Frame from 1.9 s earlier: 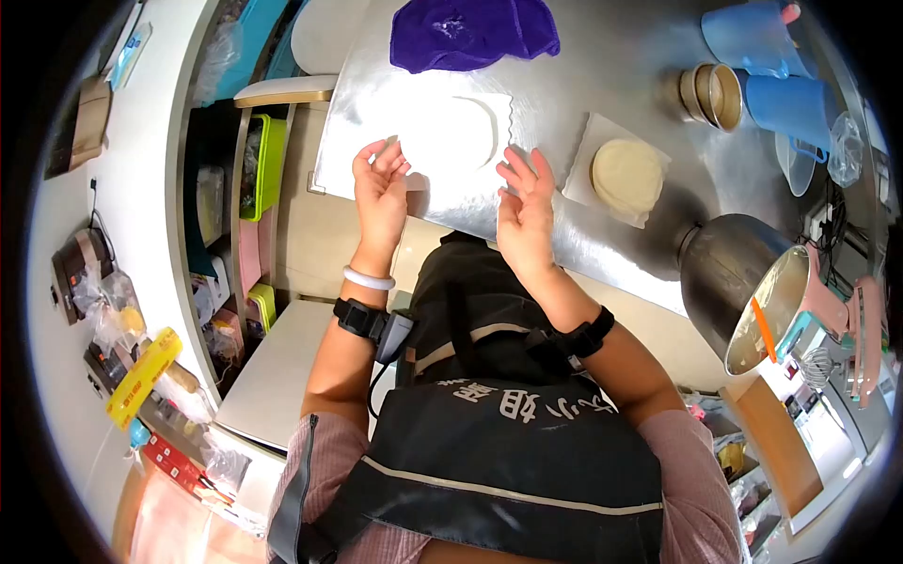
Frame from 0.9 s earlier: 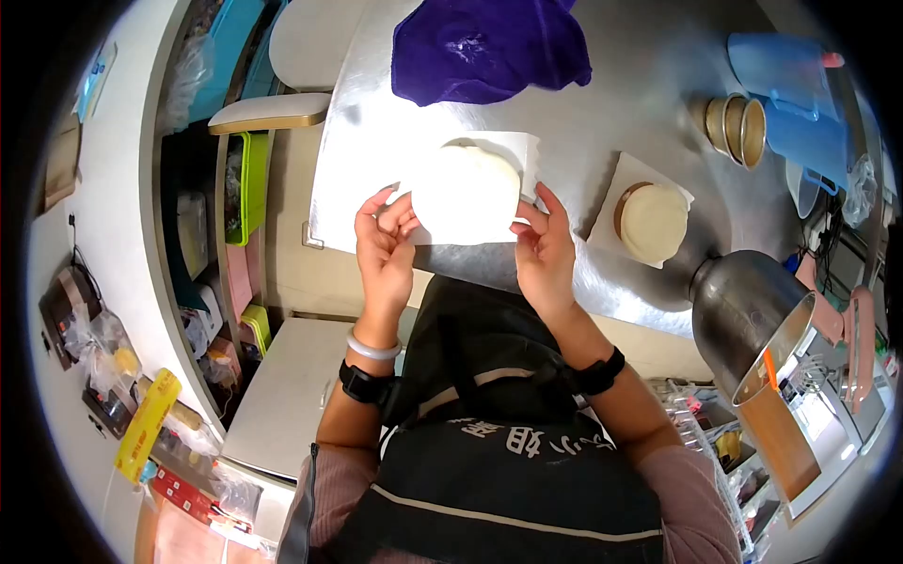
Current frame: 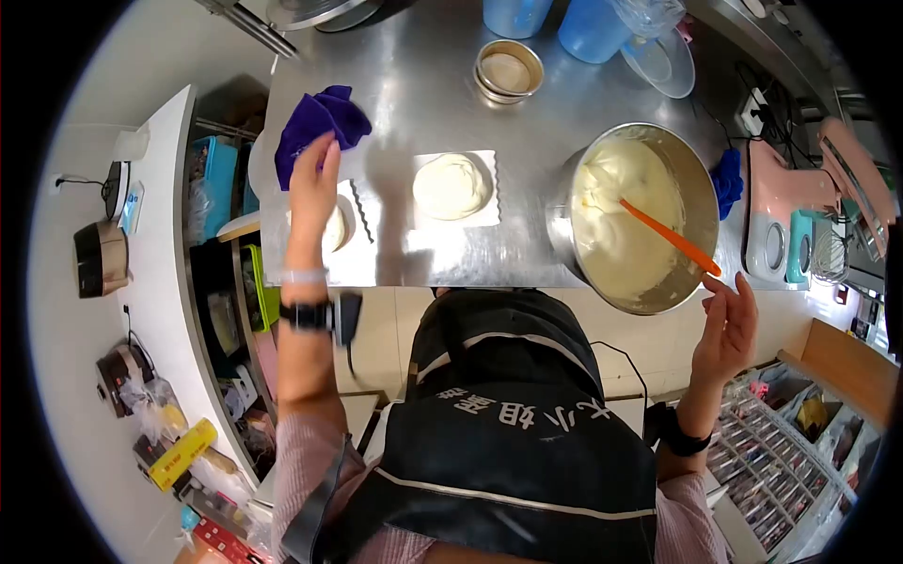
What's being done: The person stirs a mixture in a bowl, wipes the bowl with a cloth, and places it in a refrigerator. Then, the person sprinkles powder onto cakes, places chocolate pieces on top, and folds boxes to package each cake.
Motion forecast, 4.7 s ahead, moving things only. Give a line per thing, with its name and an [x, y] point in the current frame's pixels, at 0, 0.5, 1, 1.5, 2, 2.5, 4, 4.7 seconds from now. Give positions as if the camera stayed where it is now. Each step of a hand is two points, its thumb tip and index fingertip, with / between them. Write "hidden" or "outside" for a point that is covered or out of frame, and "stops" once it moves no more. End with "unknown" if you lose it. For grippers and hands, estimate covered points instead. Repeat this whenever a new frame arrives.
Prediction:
steel mixing bowl: [635, 219] [635, 219] [636, 217] [675, 232] [673, 227] [684, 241] [699, 223] [689, 221]
orange spatula: [666, 234] [666, 234] [686, 240] [738, 230] [742, 224] [746, 218] [716, 221] [658, 247]
purple cloth: [322, 124] [336, 127] [330, 142] stops
left hand: [337, 145]/[329, 131] [327, 128]/[327, 121] [614, 245]/[588, 183] [639, 264]/[635, 191] [636, 240]/[636, 181] [638, 258]/[639, 190] [642, 260]/[604, 194] [640, 199]/[625, 153]
right hand: [718, 293]/[738, 270] [715, 264]/[726, 237] [710, 275]/[707, 271] [745, 222]/[745, 230] [662, 277]/[656, 270] [767, 202]/[764, 207] [728, 234]/[722, 239] [681, 266]/[672, 257]

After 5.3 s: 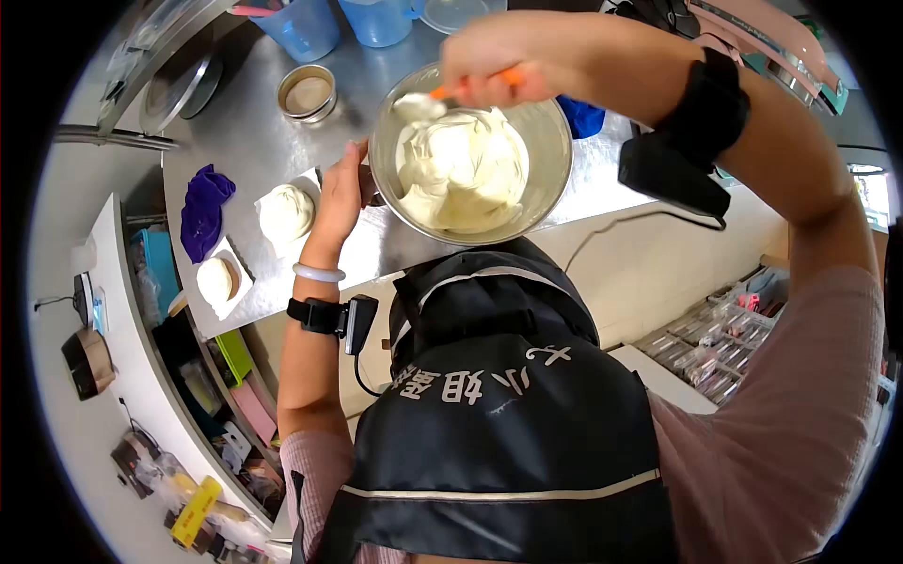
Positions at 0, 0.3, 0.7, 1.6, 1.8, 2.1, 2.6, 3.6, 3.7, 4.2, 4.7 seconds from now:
steel mixing bowl: [471, 155] [467, 149] [466, 161] [489, 148] [505, 150] stops
orange spatula: [446, 93] [439, 191] [465, 86] [470, 177] [522, 134] [512, 174] [496, 178] [524, 185] stops
purple cloth: [205, 210] [205, 210] [205, 210] [205, 210] [205, 210] [195, 213] [202, 203] [198, 209] [172, 213] [586, 322] [752, 138]
left hand: [351, 139]/[377, 139] [348, 92]/[369, 86] [370, 154]/[366, 130] [390, 138]/[391, 126] [331, 167]/[332, 151] [210, 201]/[204, 199] [201, 203]/[191, 197] [176, 213]/[178, 208] [138, 238]/[141, 222] [627, 513]/[591, 232] [429, 240]/[413, 211]
right hand: [459, 87]/[470, 84] [474, 196]/[480, 197] [489, 74]/[498, 80] [497, 180]/[477, 169] [545, 158]/[518, 142] [528, 194]/[514, 172] [509, 214]/[501, 190] [590, 243]/[580, 223] [590, 238]/[580, 220] [594, 335]/[582, 248] [763, 110]/[741, 86]

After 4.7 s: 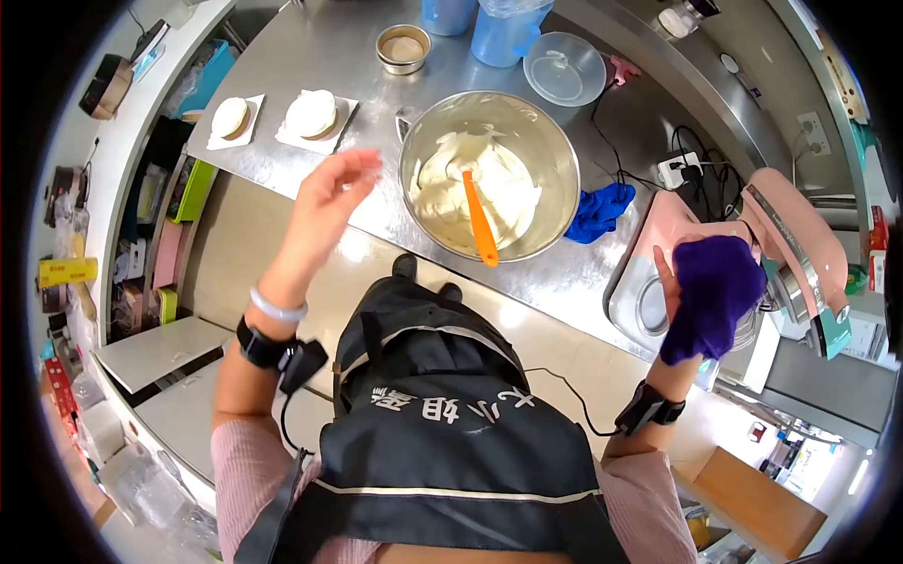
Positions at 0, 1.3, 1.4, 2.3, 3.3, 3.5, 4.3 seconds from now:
steel mixing bowl: [490, 176] [502, 194] [498, 193] [505, 201] [525, 223] [521, 218] [528, 229]
purple cloth: [713, 293] [482, 102] [473, 88] [560, 126] [566, 267] [513, 296] [558, 306]
left hand: [368, 177]/[377, 151] [456, 96]/[441, 115] [452, 98]/[440, 118] [418, 198]/[437, 159] [448, 256]/[456, 180] [451, 246]/[455, 172] [458, 250]/[458, 187]
right hand: [741, 277]/[730, 242] [479, 138]/[469, 136] [473, 144]/[459, 144] [551, 172]/[544, 164] [567, 262]/[557, 253] [518, 292]/[510, 273] [579, 305]/[557, 279]

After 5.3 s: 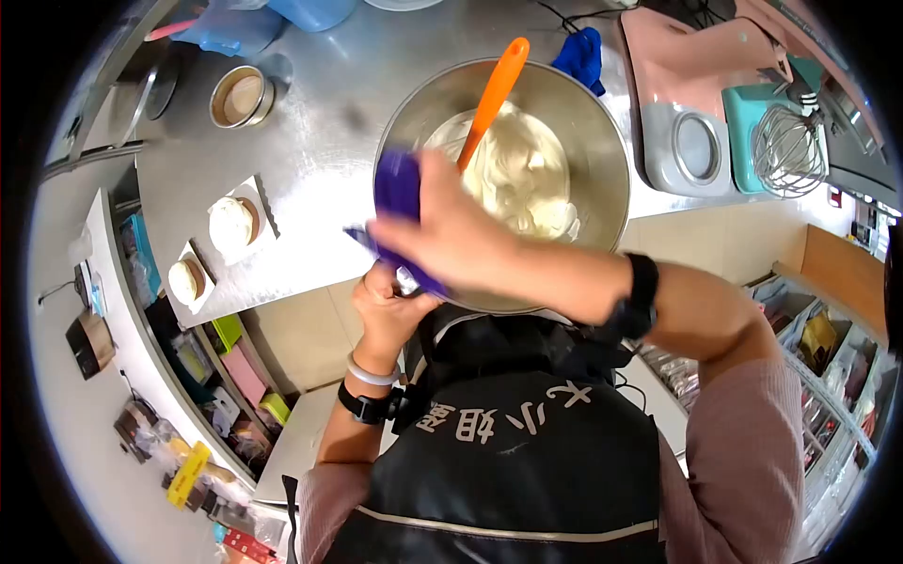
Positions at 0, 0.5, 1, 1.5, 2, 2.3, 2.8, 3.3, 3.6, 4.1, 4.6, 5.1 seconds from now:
steel mixing bowl: [505, 183] [488, 187] [483, 205] [373, 341] [293, 404] [319, 376] [462, 301] [582, 217] [592, 187] [558, 158] [577, 151] hidden
purple cloth: [398, 211] [489, 39] [619, 110] [487, 93] stops
steel refrigerator door: hidden hidden hidden hidden [431, 229] [511, 227] [602, 298] [654, 276] [655, 264] [640, 247] [649, 259] [634, 287]
left hand: [442, 280]/[404, 238] [412, 264]/[379, 182] [382, 243]/[367, 200] [315, 384]/[301, 352] [277, 429]/[268, 409] [291, 398]/[280, 376] [421, 302]/[418, 271] [552, 220]/[552, 212] [563, 190]/[561, 188] [528, 158]/[537, 152] [560, 166]/[552, 158] [518, 291]/[517, 281]
right hand: [378, 217]/[412, 163] [506, 97]/[492, 93] [614, 73]/[604, 79] [510, 189]/[511, 209] [433, 238]/[453, 228] [427, 247]/[456, 232] [571, 372]/[583, 383] [608, 383]/[626, 382] [619, 385]/[633, 380] [623, 381]/[634, 380] [617, 382]/[632, 380] [585, 379]/[605, 382]

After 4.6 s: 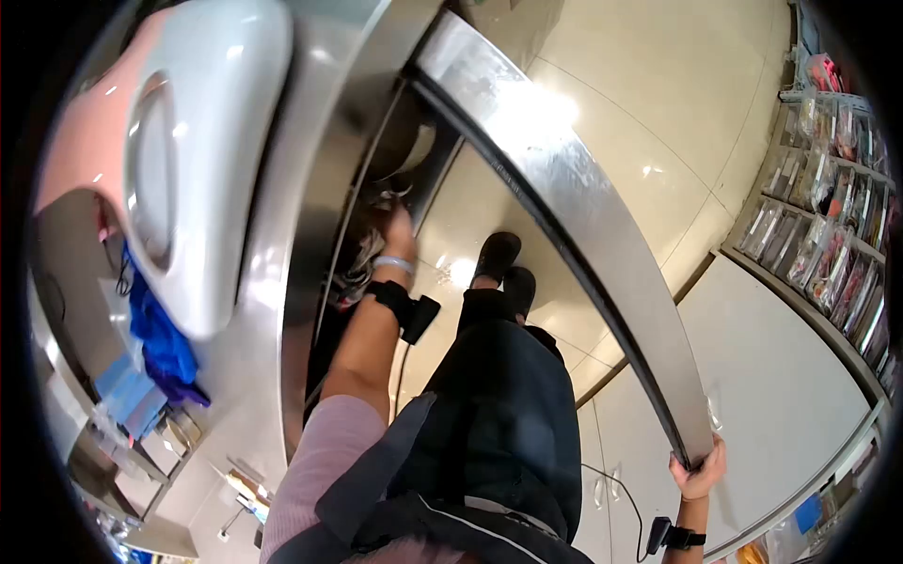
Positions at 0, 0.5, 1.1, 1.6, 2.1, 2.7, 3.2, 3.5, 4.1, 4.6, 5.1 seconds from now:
steel refrigerator door: [586, 233] [563, 352] hidden hidden hidden hidden hidden outside hidden hidden hidden
white cabinet door: [460, 552] [460, 552] [460, 552] [460, 552] [446, 554] [434, 553] outside [425, 556] stops
metal cocoa powder shaker: hidden hidden hidden hidden hidden hidden outside outside [230, 506] [223, 491] [223, 493]
left hand: [400, 191]/[393, 189] [388, 465]/[392, 444] outside/[434, 563] outside [469, 562]/[477, 563] [491, 551]/[499, 551] outside outside [293, 558]/[278, 556] [302, 557]/[290, 554] [301, 558]/[292, 555]
right hand: [674, 451]/[706, 431] [614, 467]/[653, 458] [442, 497]/[459, 487] outside outside outside outside outside [213, 508]/[214, 497] [209, 492]/[206, 483] [210, 494]/[206, 486]

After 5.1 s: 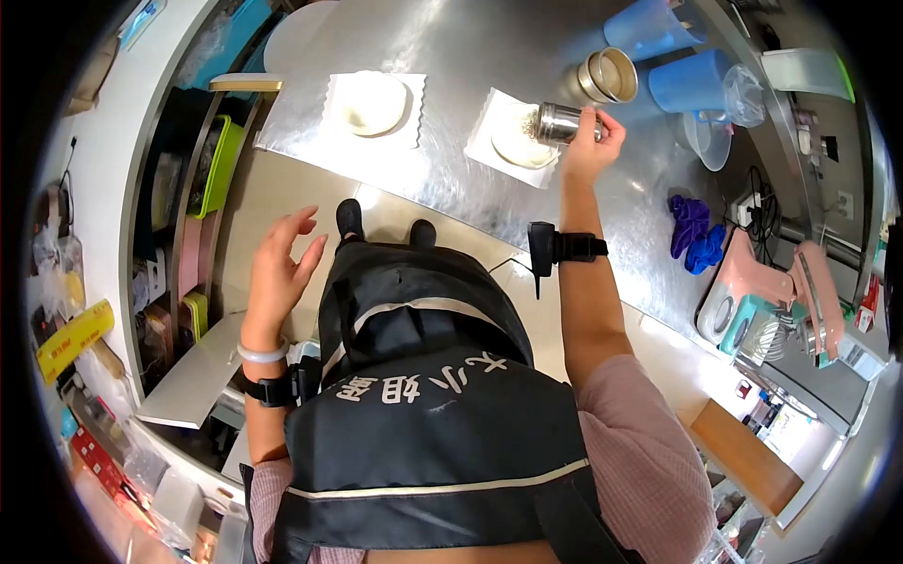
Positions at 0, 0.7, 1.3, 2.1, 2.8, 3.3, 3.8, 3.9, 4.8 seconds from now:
metal cocoa powder shaker: [563, 124] [571, 131] [582, 131] [565, 120] [578, 128] [566, 128] [473, 86] [452, 78] [386, 71]
left hand: [321, 235]/[314, 205] [326, 231]/[322, 199] [325, 139]/[318, 129] [339, 132]/[344, 121] [343, 123]/[346, 108] [347, 123]/[353, 109] [350, 126]/[351, 113] [343, 128]/[338, 111] [274, 180]/[274, 170]
right hand: [582, 104]/[594, 107] [594, 113]/[607, 116] [620, 122]/[613, 120] [610, 103]/[591, 98] [623, 110]/[606, 104] [610, 110]/[594, 103] [510, 52]/[504, 51] [485, 40]/[486, 43] [393, 43]/[412, 37]

